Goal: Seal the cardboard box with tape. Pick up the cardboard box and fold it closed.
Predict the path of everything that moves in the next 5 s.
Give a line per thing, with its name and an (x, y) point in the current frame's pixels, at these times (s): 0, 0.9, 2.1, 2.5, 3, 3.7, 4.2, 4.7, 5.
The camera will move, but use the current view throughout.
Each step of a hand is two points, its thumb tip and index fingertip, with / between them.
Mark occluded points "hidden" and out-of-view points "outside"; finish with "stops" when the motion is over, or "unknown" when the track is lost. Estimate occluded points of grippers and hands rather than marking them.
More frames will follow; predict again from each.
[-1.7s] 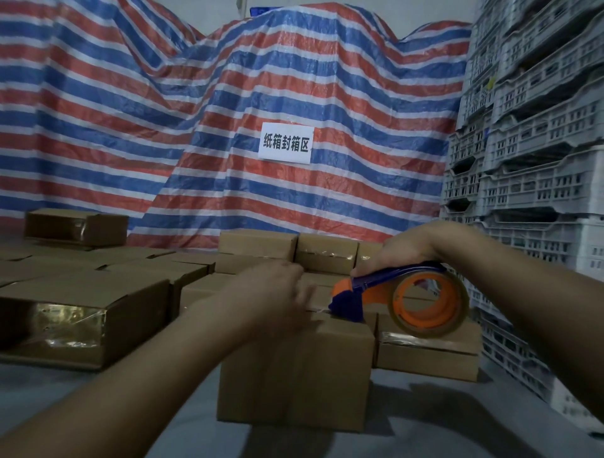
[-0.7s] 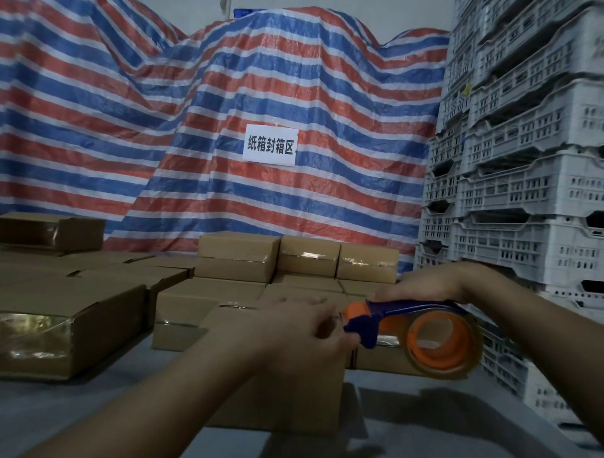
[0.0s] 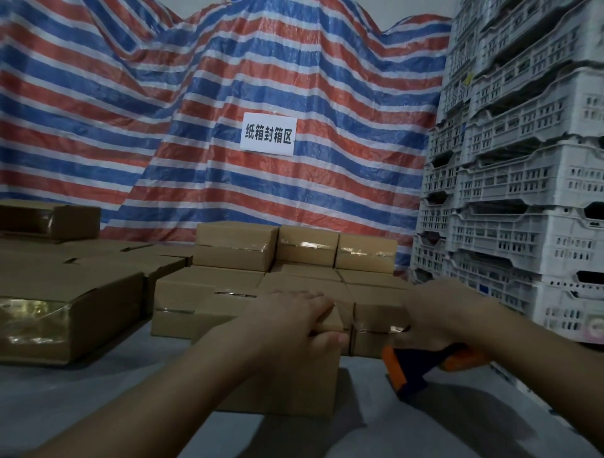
orange and blue tape dispenser: (429, 364) (438, 379) (438, 379) (438, 379) (438, 379) hidden hidden hidden hidden
small brown cardboard box: (269, 357) (271, 357) (267, 353) (277, 329) (321, 223) (310, 249) (309, 247) (289, 240) (289, 240)
left hand: (349, 333)/(340, 296) (350, 334)/(341, 294) (220, 307)/(213, 279) (230, 281)/(238, 283) (307, 192)/(291, 202) (300, 210)/(286, 216) (293, 221)/(295, 214) (176, 189)/(170, 200) (71, 196)/(61, 206)
right hand: (383, 334)/(416, 324) (386, 229)/(370, 259) (324, 278)/(318, 262) (298, 326)/(336, 278) (337, 199)/(338, 213) (329, 233)/(328, 243) (331, 225)/(340, 227) (228, 189)/(227, 196) (158, 203)/(161, 212)

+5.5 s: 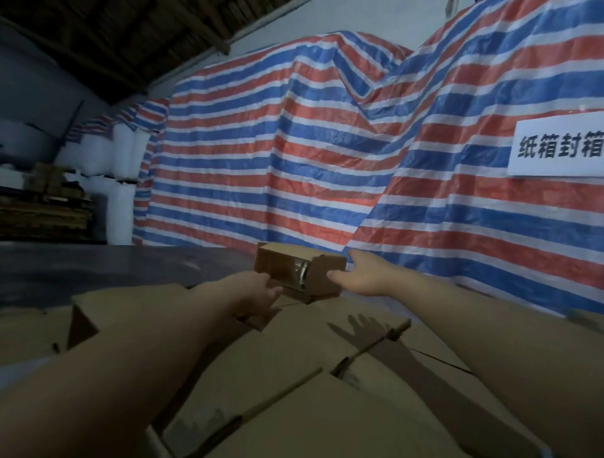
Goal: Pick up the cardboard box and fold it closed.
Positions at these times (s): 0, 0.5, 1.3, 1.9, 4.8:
small brown cardboard box: (302, 270) (296, 268) (322, 266) (396, 264) hidden
left hand: (282, 287)/(274, 287) (277, 305)/(274, 303) (265, 213)/(243, 230) (349, 147)/(344, 160) unknown
right hand: (325, 270)/(339, 263) (296, 276)/(301, 268) (334, 224)/(341, 232) (516, 123)/(511, 143) unknown

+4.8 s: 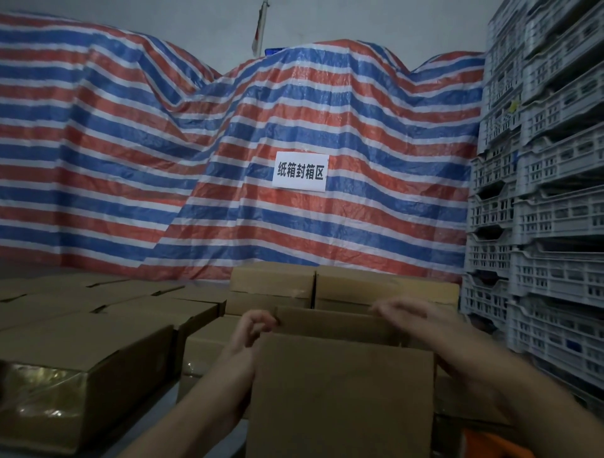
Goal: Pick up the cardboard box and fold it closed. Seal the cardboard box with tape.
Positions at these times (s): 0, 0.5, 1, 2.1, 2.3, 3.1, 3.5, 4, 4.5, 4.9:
orange and blue tape dispenser: (495, 447) (495, 447) (495, 447) (495, 447) (495, 447) (495, 447) (495, 447) outside (564, 421) (408, 309)
small brown cardboard box: (342, 387) (341, 394) (342, 402) (340, 426) (339, 429) (338, 433) (336, 435) outside outside outside
left hand: (283, 337)/(286, 325) (287, 344)/(307, 337) (261, 308)/(305, 333) (294, 351)/(304, 332) (294, 353)/(306, 352) (403, 424)/(388, 347) (396, 412)/(377, 346) (412, 442)/(385, 358) (389, 333)/(378, 365) (306, 281)/(348, 340)
right hand: (379, 309)/(363, 310) (397, 344)/(396, 324) (411, 321)/(389, 350) (391, 363)/(390, 320) (388, 356)/(369, 337) (388, 349)/(364, 348) (437, 342)/(434, 371) (518, 455)/outside (540, 351)/(579, 434) (383, 241)/(370, 276)

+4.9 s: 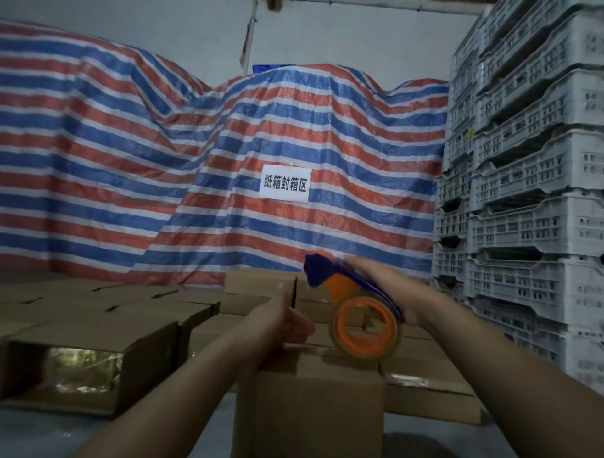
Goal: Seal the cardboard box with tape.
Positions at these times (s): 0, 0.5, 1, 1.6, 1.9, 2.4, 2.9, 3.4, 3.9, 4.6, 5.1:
orange and blue tape dispenser: (354, 302) (345, 313) (341, 314) (349, 316) (354, 319) (337, 329) (334, 334) (334, 333) (335, 330) (407, 347) (417, 342)
small brown cardboard box: (310, 406) (311, 410) (311, 411) (317, 404) (317, 404) (317, 404) (317, 404) (317, 404) (320, 407) (323, 412) (322, 419)
left hand: (287, 284)/(317, 326) (292, 286)/(308, 307) (293, 301)/(293, 312) (266, 305)/(273, 314) (250, 299)/(258, 305) (233, 336)/(230, 349) (252, 374)/(254, 384) (234, 340)/(240, 365) (274, 343)/(269, 372) (270, 310)/(267, 332) (350, 391)/(338, 349)
right hand: (342, 255)/(334, 281) (331, 264)/(325, 295) (328, 264)/(325, 291) (333, 271)/(335, 298) (332, 278)/(333, 301) (305, 289)/(321, 309) (299, 296)/(312, 310) (301, 295)/(314, 309) (299, 297)/(316, 314) (356, 313)/(377, 330) (369, 305)/(398, 330)

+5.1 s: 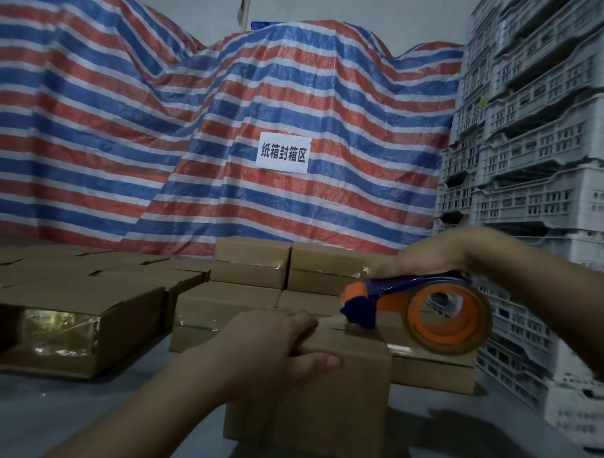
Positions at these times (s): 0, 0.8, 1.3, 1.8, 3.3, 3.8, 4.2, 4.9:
orange and blue tape dispenser: (417, 309) (476, 345) (501, 349) (447, 391) (472, 403) stops
small brown cardboard box: (310, 387) (318, 386) (316, 387) (312, 387) (307, 384) (322, 364) (428, 239) (406, 272)
left hand: (341, 359)/(330, 316) (405, 380)/(387, 323) (404, 382)/(393, 313) (404, 380)/(394, 323) (269, 330)/(256, 293) (277, 311)/(277, 310) (397, 203)/(379, 203) (398, 274)/(377, 240)
right hand: (365, 272)/(396, 298) (406, 296)/(434, 325) (416, 321)/(462, 329) (412, 356)/(451, 366) (381, 310)/(348, 326) (357, 362)/(380, 305) (462, 217)/(454, 227) (431, 252)/(421, 263)

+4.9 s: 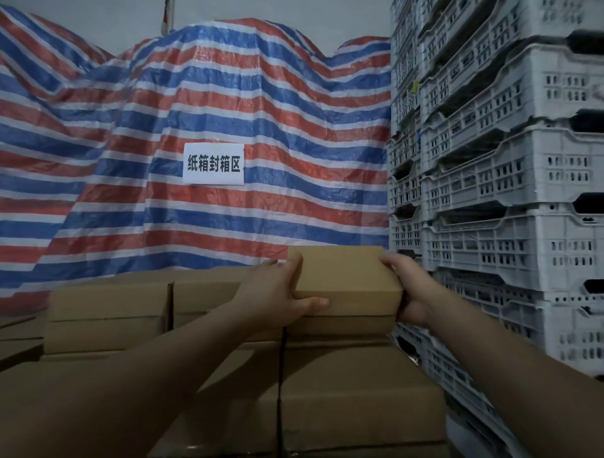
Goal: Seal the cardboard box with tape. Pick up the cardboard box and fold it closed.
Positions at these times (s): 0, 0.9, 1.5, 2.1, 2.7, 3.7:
small brown cardboard box: (342, 291) (332, 301) (310, 311) stops
left hand: (326, 298)/(299, 252) (288, 260)/(283, 271) outside outside outside outside
right hand: (372, 258)/(362, 275) (366, 270)/(375, 266) (149, 243)/(147, 290) outside outside outside

